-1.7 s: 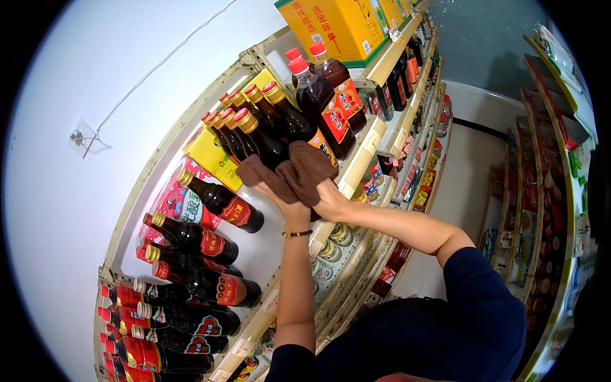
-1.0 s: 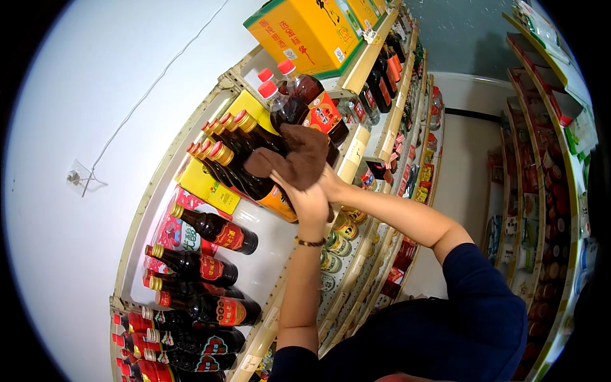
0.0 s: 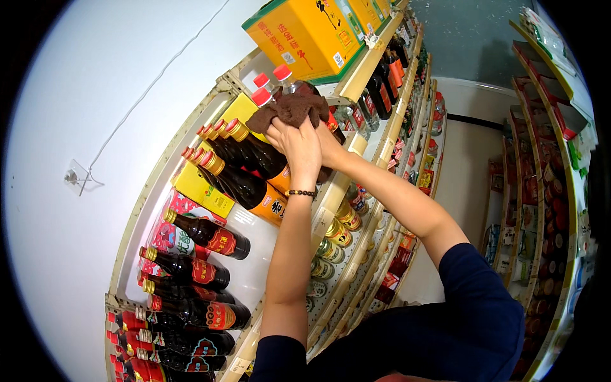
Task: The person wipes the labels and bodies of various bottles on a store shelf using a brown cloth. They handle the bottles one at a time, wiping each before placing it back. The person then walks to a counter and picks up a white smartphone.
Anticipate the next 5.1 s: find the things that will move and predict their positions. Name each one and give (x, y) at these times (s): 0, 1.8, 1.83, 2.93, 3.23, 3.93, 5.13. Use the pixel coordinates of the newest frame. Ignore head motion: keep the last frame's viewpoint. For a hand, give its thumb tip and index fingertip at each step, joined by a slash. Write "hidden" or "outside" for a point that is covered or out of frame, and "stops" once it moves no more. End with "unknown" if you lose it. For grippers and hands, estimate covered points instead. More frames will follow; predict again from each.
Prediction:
brown cloth: (291, 110) (314, 108) (316, 112) (376, 111) (370, 120) (386, 120) (366, 111)
red-capped, red-label square bottle: (279, 119) (300, 142) (300, 145) (223, 244) (230, 244) (234, 235) (227, 233)
red-capped, red-label square bottle: (323, 113) (323, 113) (323, 113) (323, 113) (323, 113) (323, 113) (271, 121)
left hand: (305, 112)/(278, 113) (273, 86)/(244, 84) (273, 87)/(244, 87) (173, 210)/(155, 198) (185, 207)/(171, 201) (187, 201)/(162, 196) (220, 79)/(204, 81)
right hand: (290, 139)/(287, 115) (295, 89)/(297, 80) (298, 90)/(299, 81) (356, 103)/(358, 80) (350, 110)/(354, 83) (364, 114)/(365, 89) (340, 89)/(340, 77)

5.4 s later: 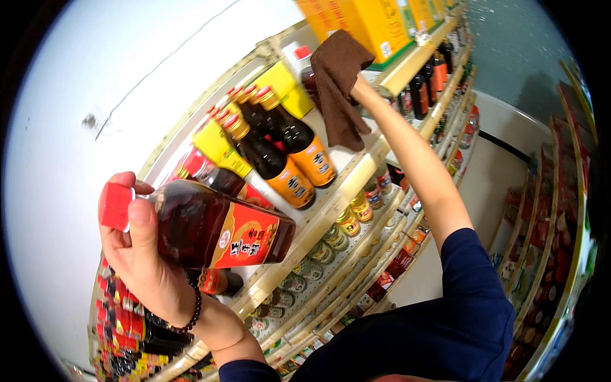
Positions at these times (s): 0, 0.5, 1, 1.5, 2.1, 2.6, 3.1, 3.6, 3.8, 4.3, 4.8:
brown cloth: (338, 84) (320, 80) (320, 82) (338, 86) (331, 87) (337, 70) (468, 144) (480, 191) (436, 205) (396, 275) (361, 302)
red-capped, red-label square bottle: (215, 229) (193, 231) (220, 230) (223, 228) stops
red-capped, red-label square bottle: (311, 84) (311, 84) (311, 84) (311, 84) (317, 94) (313, 94) (396, 191) (407, 243) (395, 230) (362, 235) (301, 272)
left hand: (136, 191)/(129, 169) (142, 193)/(137, 189) (185, 195)/(176, 195) (183, 191)/(176, 191) (185, 193)/(160, 191) (189, 214)/(151, 213) (333, 217)/(363, 208) (365, 265)/(383, 235) (379, 271)/(354, 230) (311, 293)/(318, 223) (269, 300)/(278, 232)
right hand: (320, 70)/(319, 52) (306, 55)/(311, 45) (308, 56)/(319, 50) (321, 84)/(327, 64) (314, 66)/(311, 59) (327, 50)/(328, 38) (458, 95)/(445, 82) (469, 152)/(467, 132) (421, 185)/(429, 165) (373, 253)/(370, 232) (330, 299)/(338, 265)

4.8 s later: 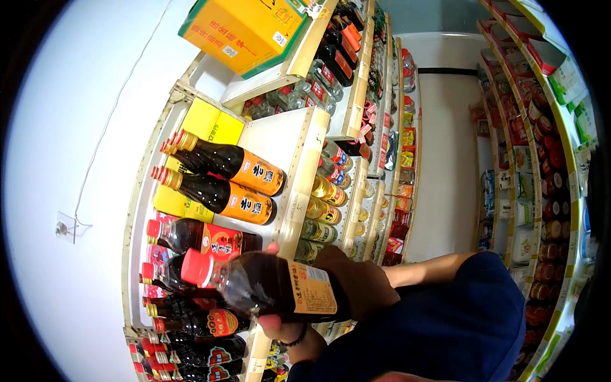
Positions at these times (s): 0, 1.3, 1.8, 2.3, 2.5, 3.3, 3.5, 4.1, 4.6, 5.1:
brown cloth: (361, 285) (277, 144) (258, 138) (263, 131) (270, 128) (287, 124) (288, 119) (260, 118) (285, 141) (274, 134)
red-capped, red-label square bottle: (282, 285) (271, 330) (289, 330) (296, 343) (295, 341) (297, 337) (294, 337) (297, 338) (297, 334) (297, 333)
left hand: (258, 323)/(244, 259) (262, 331)/(222, 292) (269, 320)/(245, 296) (260, 339)/(250, 314) (271, 341)/(246, 314) (289, 364)/(243, 313) (288, 362)/(242, 315) (292, 359)/(240, 321) (293, 358)/(242, 315) (297, 356)/(243, 313)
right hand: (330, 295)/(322, 261) (278, 169)/(266, 172) (251, 156)/(247, 154) (256, 145)/(250, 136) (265, 142)/(260, 135) (297, 138)/(283, 122) (302, 127)/(285, 119) (258, 106)/(248, 107) (281, 146)/(262, 140) (281, 141)/(273, 139)

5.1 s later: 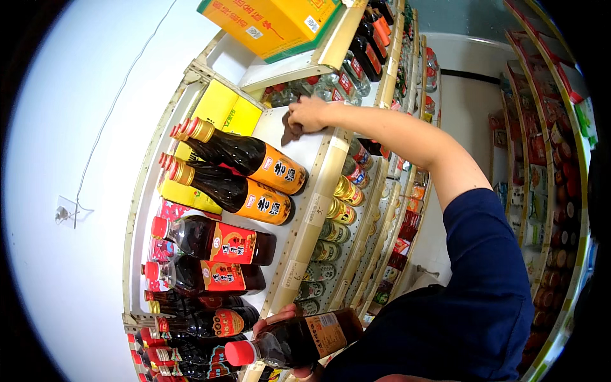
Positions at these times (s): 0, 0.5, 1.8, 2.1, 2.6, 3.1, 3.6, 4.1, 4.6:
brown cloth: (296, 126) (251, 97) (301, 61) (269, 70) (249, 72) (250, 70) (287, 121) (303, 130) (308, 119)
red-capped, red-label square bottle: (304, 339) (300, 336) (300, 328) (307, 322) (306, 314) (308, 315) (307, 342) (307, 353) (306, 354)
left hand: (309, 370)/(253, 320) (305, 366)/(258, 311) (305, 351)/(262, 303) (300, 331)/(264, 303) (294, 310)/(266, 301) (301, 326)/(267, 305) (320, 374)/(268, 323) outside/(268, 331) outside/(265, 333)
right hand: (303, 134)/(294, 131) (265, 88)/(258, 83) (276, 77)/(276, 71) (258, 83)/(256, 80) (249, 73)/(252, 73) (243, 75)/(242, 71) (268, 108)/(267, 99) (322, 146)/(296, 125) (322, 105)/(306, 105)

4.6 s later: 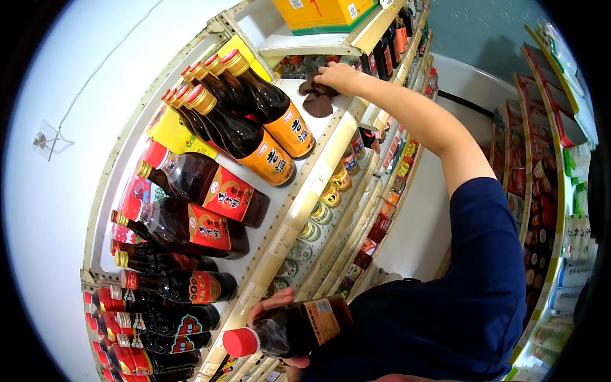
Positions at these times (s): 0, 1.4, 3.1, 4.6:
brown cloth: (318, 95) (405, 263) (472, 254) (225, 178)
red-capped, red-label square bottle: (298, 327) (339, 173) (321, 59) (320, 58)
left hand: (314, 364)/(251, 301) (367, 171)/(295, 150) (300, 11)/(286, 13) (156, 193)/(135, 201)
right hand: (336, 87)/(320, 82) (374, 243)/(387, 185) (477, 228)/(484, 211) (150, 178)/(167, 136)

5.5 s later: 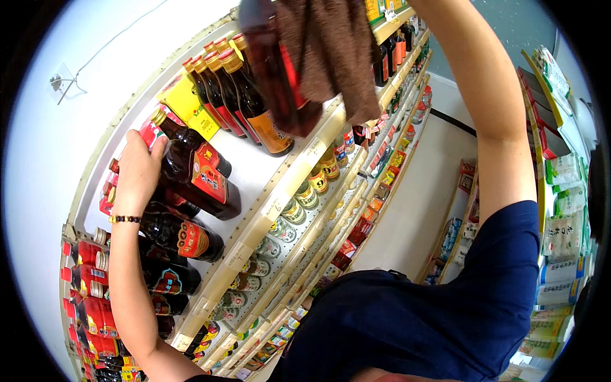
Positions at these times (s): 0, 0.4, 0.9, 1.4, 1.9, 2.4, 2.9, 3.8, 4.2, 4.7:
brown cloth: (332, 53) (348, 42) (328, 60) (324, 62) (322, 67) (398, 68) (413, 75) (460, 189) (448, 189) (422, 162)
red-capped, red-label square bottle: (279, 67) (318, 46) (301, 55) (298, 62) (298, 64) (309, 67) stops
red-capped, red-label square bottle: (199, 178) (198, 180) (199, 182) (197, 183) (193, 184) (195, 181) (130, 95) (254, 8) (275, 28) (276, 33)
left hand: (162, 136)/(141, 139) (161, 140)/(142, 135) (160, 141)/(143, 138) (159, 142)/(142, 138) (161, 137)/(142, 141) (160, 141)/(142, 140) (72, 33)/(69, 47) outside (284, 6)/(273, 5) (289, 18)/(286, 14)
right hand: outside outside (284, 22)/(294, 11) (283, 32)/(293, 19) (281, 36)/(292, 19) (364, 12)/(366, 7) (389, 20)/(388, 15) (447, 158)/(445, 153) (436, 167)/(434, 163) (398, 135)/(394, 128)

